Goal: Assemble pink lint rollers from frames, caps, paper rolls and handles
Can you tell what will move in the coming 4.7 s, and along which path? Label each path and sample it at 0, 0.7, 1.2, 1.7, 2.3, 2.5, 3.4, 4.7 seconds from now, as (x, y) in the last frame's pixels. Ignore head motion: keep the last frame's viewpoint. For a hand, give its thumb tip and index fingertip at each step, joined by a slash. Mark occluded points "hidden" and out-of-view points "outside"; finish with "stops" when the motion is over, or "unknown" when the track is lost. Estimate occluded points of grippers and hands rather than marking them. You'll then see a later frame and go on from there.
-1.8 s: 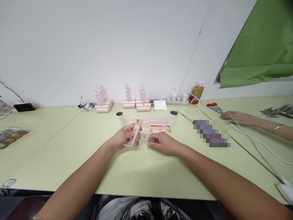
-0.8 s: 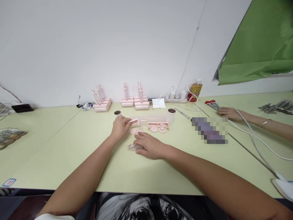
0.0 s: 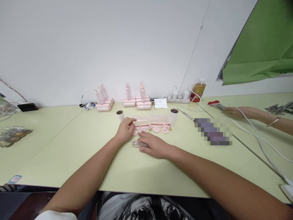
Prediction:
translucent pink handle: (139, 144) (142, 138) (141, 128) (145, 136) (127, 122) (118, 114) (119, 112) hidden
small pink handle plug with hook: (134, 144) hidden hidden hidden (152, 132) (145, 140) (143, 140) (134, 149)
left hand: (133, 125)/(136, 121) (137, 125)/(139, 124) (137, 127)/(135, 125) (149, 141)/(146, 140) (129, 119)/(128, 119) (119, 116)/(119, 112) (121, 111)/(121, 111) (138, 133)/(136, 136)
right hand: (140, 149)/(138, 147) (142, 144)/(144, 142) (150, 125)/(154, 135) (146, 132)/(153, 143) (153, 128)/(156, 139) (144, 136)/(149, 145) (143, 138)/(147, 146) (146, 140)/(148, 143)

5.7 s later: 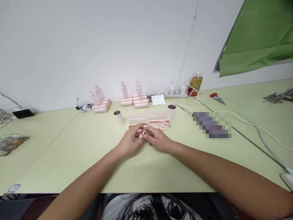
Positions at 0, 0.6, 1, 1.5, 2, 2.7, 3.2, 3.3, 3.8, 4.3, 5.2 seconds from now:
small pink handle plug with hook: (142, 134) (135, 126) (135, 127) stops
left hand: (146, 138)/(148, 126) (135, 127)/(134, 126) (135, 128)/(135, 132) (135, 129)/(137, 126) (131, 127)/(133, 124) (131, 126)/(133, 126) (130, 126)/(132, 125) stops
right hand: (143, 135)/(143, 137) (143, 139)/(141, 137) (144, 139)/(141, 139) (147, 136)/(145, 138) (146, 142)/(146, 144) (147, 145)/(146, 146) (147, 145)/(146, 146) (147, 145)/(145, 146) (147, 145)/(145, 146) (175, 105)/(180, 96) (170, 109)/(168, 104)

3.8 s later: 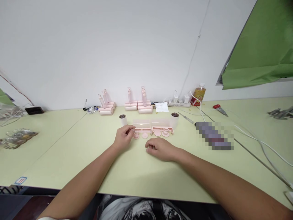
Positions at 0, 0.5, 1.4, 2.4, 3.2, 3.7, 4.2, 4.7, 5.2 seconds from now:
translucent pink handle: hidden hidden hidden hidden hidden (122, 111) (126, 115) (128, 119) (130, 120)
left hand: (134, 129)/(135, 129) (133, 129)/(135, 129) (133, 129)/(134, 129) (135, 133)/(136, 129) (124, 116)/(123, 118) (119, 105)/(117, 108) (124, 117)/(119, 122) (130, 113)/(128, 115) (131, 114)/(128, 116)
right hand: (149, 150)/(147, 151) (178, 113)/(183, 105) (173, 117)/(171, 112) (155, 137)/(149, 135) (153, 139)/(149, 140) stops

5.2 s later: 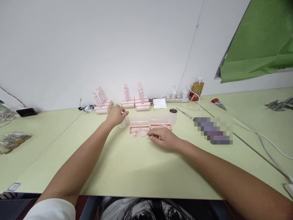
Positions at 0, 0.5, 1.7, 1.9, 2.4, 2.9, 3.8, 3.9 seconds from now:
white paper roll: (122, 123) (120, 124) (150, 130) (150, 130) (152, 127) (153, 125) (150, 129) (150, 130)
round pink end cap: (134, 134) (134, 134) (134, 134) (134, 134) (136, 134) (142, 144) (134, 126) (137, 125)
left hand: (128, 112)/(125, 114) (122, 123)/(117, 118) (125, 124)/(125, 126) (122, 126)/(122, 128) (134, 133)/(134, 136) (141, 148)/(138, 140) (138, 126)/(134, 126) (135, 120)/(134, 125)
right hand: (151, 137)/(148, 138) (151, 137)/(147, 138) (151, 135)/(149, 128) (151, 134)/(150, 128) (152, 131)/(151, 124) (153, 130)/(154, 120) (152, 134)/(151, 124) (152, 136)/(150, 126)

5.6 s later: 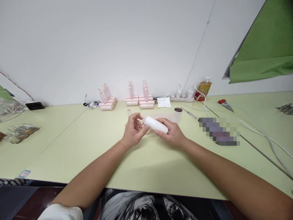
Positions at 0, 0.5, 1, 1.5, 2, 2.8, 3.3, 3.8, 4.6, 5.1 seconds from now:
white paper roll: (156, 125) (156, 125) (156, 126) (157, 125) (157, 125) (156, 125) (156, 125) (155, 133) (159, 126) (160, 127)
round pink end cap: (144, 120) (145, 120) (145, 122) (145, 121) (145, 120) (145, 120) (145, 120) (151, 123) (159, 115) (166, 117)
round pink end cap: (147, 131) (147, 131) (147, 131) (147, 131) (147, 131) (147, 131) (147, 131) (148, 134) (148, 137) (148, 145)
left hand: (148, 127)/(141, 116) (148, 126)/(135, 110) (150, 128)/(140, 113) (149, 127)/(145, 118) (149, 127)/(139, 110) (149, 127)/(146, 115) (150, 127)/(143, 112) (150, 128)/(148, 123) (150, 140)/(149, 136) (150, 144)/(146, 143)
right hand: (156, 131)/(154, 122) (156, 131)/(154, 122) (156, 131)/(155, 122) (156, 131)/(155, 121) (156, 130)/(155, 121) (156, 131)/(155, 121) (156, 130)/(155, 121) (154, 137)/(152, 117) (156, 129)/(160, 114) (158, 128)/(163, 115)

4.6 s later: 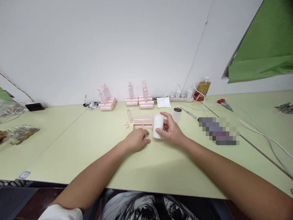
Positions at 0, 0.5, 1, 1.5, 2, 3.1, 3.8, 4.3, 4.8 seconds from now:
white paper roll: (158, 126) (160, 127) (157, 126) (155, 131) (154, 134) (160, 124) (157, 127) stops
round pink end cap: (159, 115) (166, 117) hidden hidden hidden hidden hidden hidden hidden
round pink end cap: (148, 137) (148, 145) (142, 126) (143, 126) (144, 129) (153, 118) (151, 122) stops
left hand: (149, 140)/(149, 136) (150, 144)/(146, 143) (144, 122)/(138, 128) (149, 130)/(139, 131) (151, 134)/(139, 133) (150, 132)/(144, 115) (151, 131)/(150, 121) (150, 130)/(144, 114) (149, 130)/(147, 119)
right hand: (156, 129)/(160, 114) (158, 128)/(163, 115) (157, 130)/(164, 124) (155, 137)/(162, 133) (157, 141)/(160, 136) (157, 129)/(159, 120) (156, 132)/(155, 122) stops

